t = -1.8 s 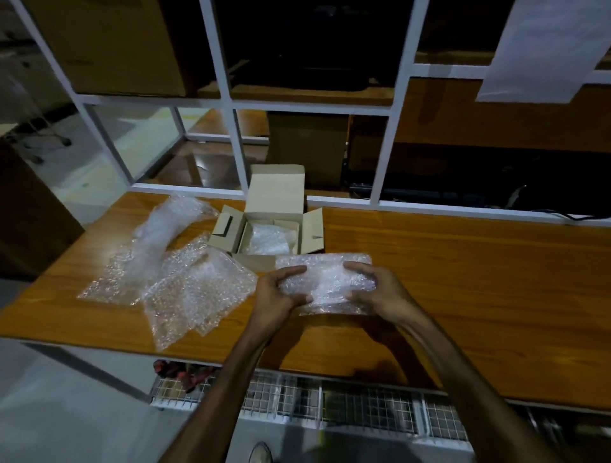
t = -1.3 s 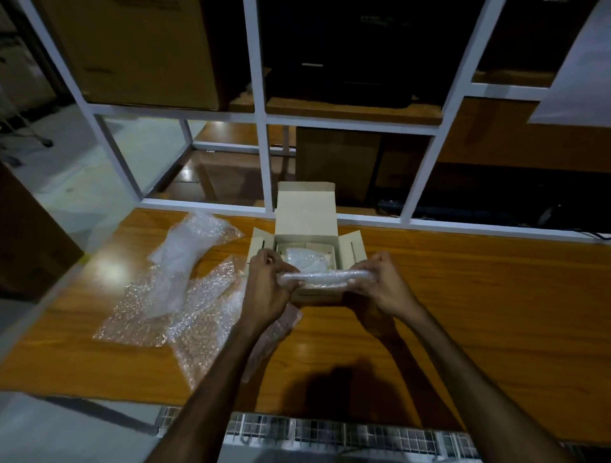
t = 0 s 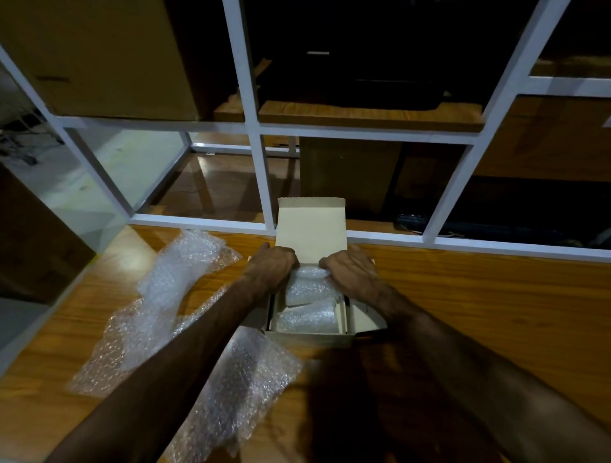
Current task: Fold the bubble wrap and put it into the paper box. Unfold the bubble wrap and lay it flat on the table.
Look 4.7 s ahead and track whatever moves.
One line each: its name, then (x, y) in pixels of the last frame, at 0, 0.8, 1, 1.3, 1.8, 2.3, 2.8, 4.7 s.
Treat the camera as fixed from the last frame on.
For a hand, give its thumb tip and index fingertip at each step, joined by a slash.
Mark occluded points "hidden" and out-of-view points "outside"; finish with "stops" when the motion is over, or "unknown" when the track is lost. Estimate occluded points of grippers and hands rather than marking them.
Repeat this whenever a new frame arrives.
left hand: (291, 271)/(293, 267) (291, 276)/(291, 266) (291, 271)/(293, 264) (292, 277)/(290, 274) (302, 293)/(290, 282) (299, 307)/(288, 291) (300, 304)/(289, 293) (237, 435)/(221, 398)
right hand: (323, 277)/(325, 273) (329, 288)/(320, 278) (334, 290)/(321, 271) (333, 288)/(322, 272) (330, 294)/(324, 279) (332, 310)/(327, 298) (318, 307)/(322, 294) (280, 372)/(283, 347)

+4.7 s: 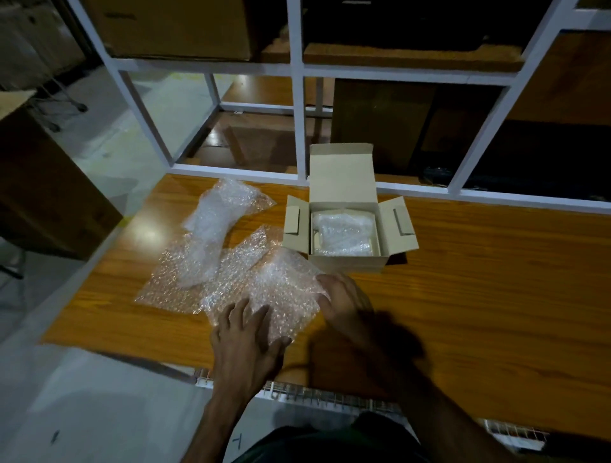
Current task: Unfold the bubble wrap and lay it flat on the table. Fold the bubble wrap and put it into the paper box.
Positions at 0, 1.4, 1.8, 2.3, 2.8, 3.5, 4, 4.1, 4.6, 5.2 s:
clear bubble wrap sheet: (282, 294) (377, 317) (446, 287) (439, 354) (431, 351) (421, 341) (422, 342) (422, 342) (470, 357) (495, 358)
left hand: (286, 333)/(268, 310) (286, 247)/(300, 235) (309, 287)/(331, 272) (318, 379)/(328, 369) (430, 352)/(413, 320) (345, 312)/(309, 285) unknown
right hand: (319, 292)/(320, 274) (407, 290)/(395, 285) (526, 292)/(513, 282) (528, 409)/(503, 387) (431, 341)/(432, 307) (500, 338)/(516, 312) unknown

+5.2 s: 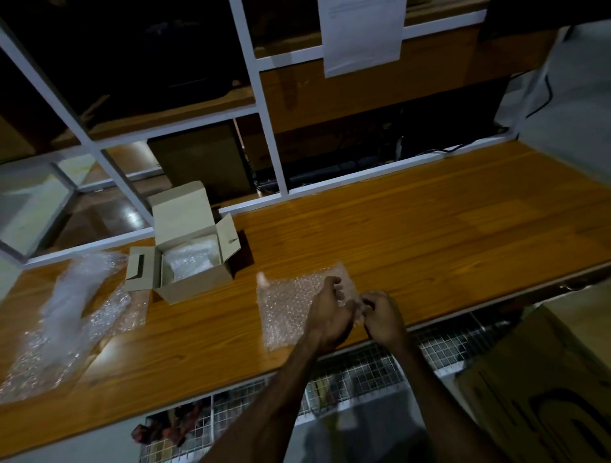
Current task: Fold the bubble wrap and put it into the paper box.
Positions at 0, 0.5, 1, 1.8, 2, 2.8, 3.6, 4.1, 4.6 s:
clear bubble wrap sheet: (298, 305) (308, 302) (303, 303) (307, 310) (324, 298) (318, 296) (319, 309) (323, 307) (313, 308)
left hand: (356, 296)/(344, 282) (298, 310)/(284, 301) (283, 319)/(266, 300) (269, 311)/(268, 311) (317, 295)/(319, 298) (335, 333)/(333, 317) (334, 338)/(296, 292) (312, 318)/(296, 323) (289, 311)/(290, 303)
right hand: (360, 306)/(355, 311) (340, 299)/(330, 284) (319, 302)/(325, 276) (342, 312)/(346, 308) (340, 314)/(344, 309) (334, 310)/(324, 291) (326, 298)/(327, 275) (332, 293)/(337, 271) (321, 309)/(332, 254)

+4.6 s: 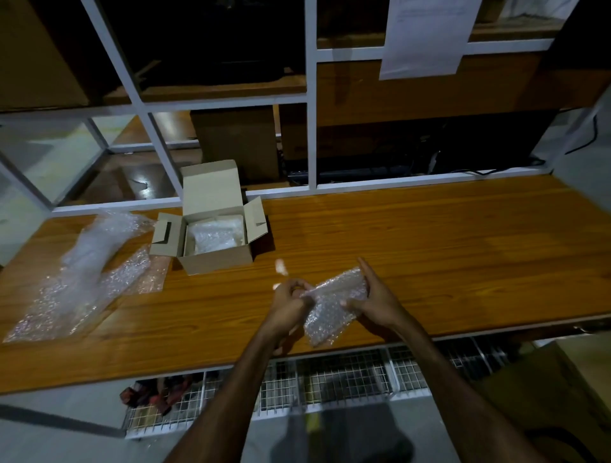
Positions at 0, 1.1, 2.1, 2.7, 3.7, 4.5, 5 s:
clear bubble wrap sheet: (333, 304) (289, 276) (223, 273) (209, 247) (218, 244) stops
left hand: (310, 302)/(312, 294) (274, 282)/(271, 274) (195, 280)/(197, 273) (173, 254)/(186, 248) (209, 248)/(206, 246) (213, 249)/(202, 242) (207, 249)/(201, 246)
right hand: (340, 305)/(359, 254) (305, 281)/(304, 271) (251, 267)/(246, 264) (240, 241)/(229, 238) (223, 242)/(224, 239) (234, 241)/(231, 239) (235, 239)/(231, 237)

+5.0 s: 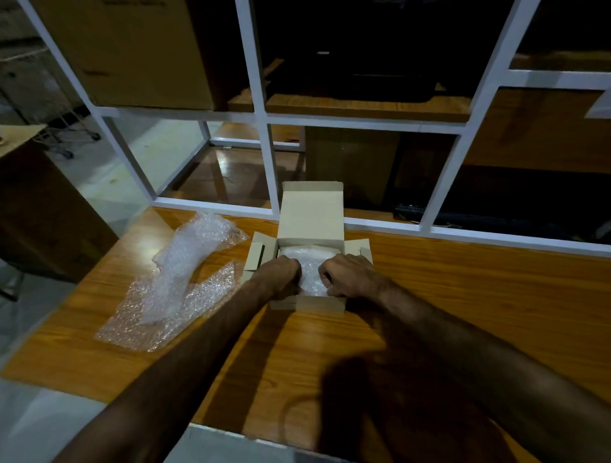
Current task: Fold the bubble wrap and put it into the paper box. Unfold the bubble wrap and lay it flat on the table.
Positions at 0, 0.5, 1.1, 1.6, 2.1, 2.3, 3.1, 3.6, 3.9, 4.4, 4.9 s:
left hand: (299, 288)/(293, 282) (297, 287)/(296, 278) (308, 297)/(298, 306) (303, 311)/(296, 305) (298, 314)/(284, 302) (300, 306)/(284, 302) (322, 301)/(297, 250) (312, 294)/(291, 258) (244, 307)/(242, 295) (165, 319)/(154, 295) (180, 287)/(174, 270)
right hand: (334, 287)/(331, 285) (324, 289)/(330, 277) (340, 293)/(335, 300) (339, 306)/(335, 304) (326, 300)/(328, 311) (319, 302)/(327, 311) (312, 299)/(316, 268) (315, 298)/(315, 275) (293, 299)/(287, 290) (227, 321)/(222, 307) (196, 324)/(195, 308)

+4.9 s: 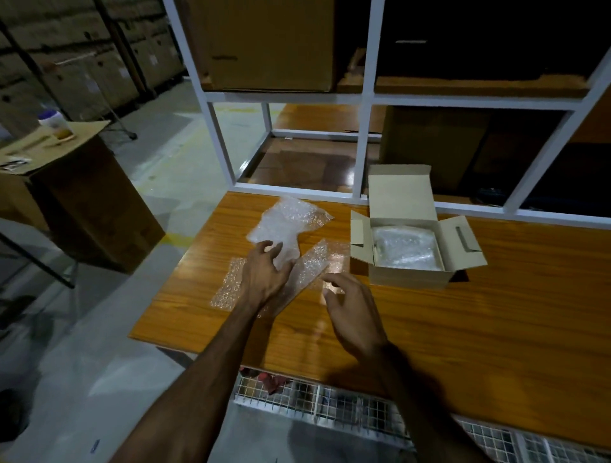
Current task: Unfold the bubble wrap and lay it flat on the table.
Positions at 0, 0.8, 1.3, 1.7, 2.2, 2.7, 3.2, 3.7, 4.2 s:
long clear bubble wrap sheet: (284, 232) (297, 228) (291, 238) (286, 234) (298, 229) (290, 231) (302, 253) (362, 294) (450, 326)
left hand: (295, 258)/(280, 245) (298, 225)/(301, 201) (306, 273)/(294, 263) (280, 273)/(274, 247) (276, 234)/(286, 233) (241, 240)/(256, 243) (226, 240)/(239, 238) (288, 266)/(286, 268) (325, 291)/(325, 295)
right hand: (327, 288)/(321, 274) (299, 259)/(289, 243) (319, 284)/(312, 267) (325, 282)/(319, 265) (320, 246)/(324, 209) (307, 246)/(313, 195) (330, 243)/(329, 248) (443, 279)/(437, 275) (588, 325)/(584, 320)

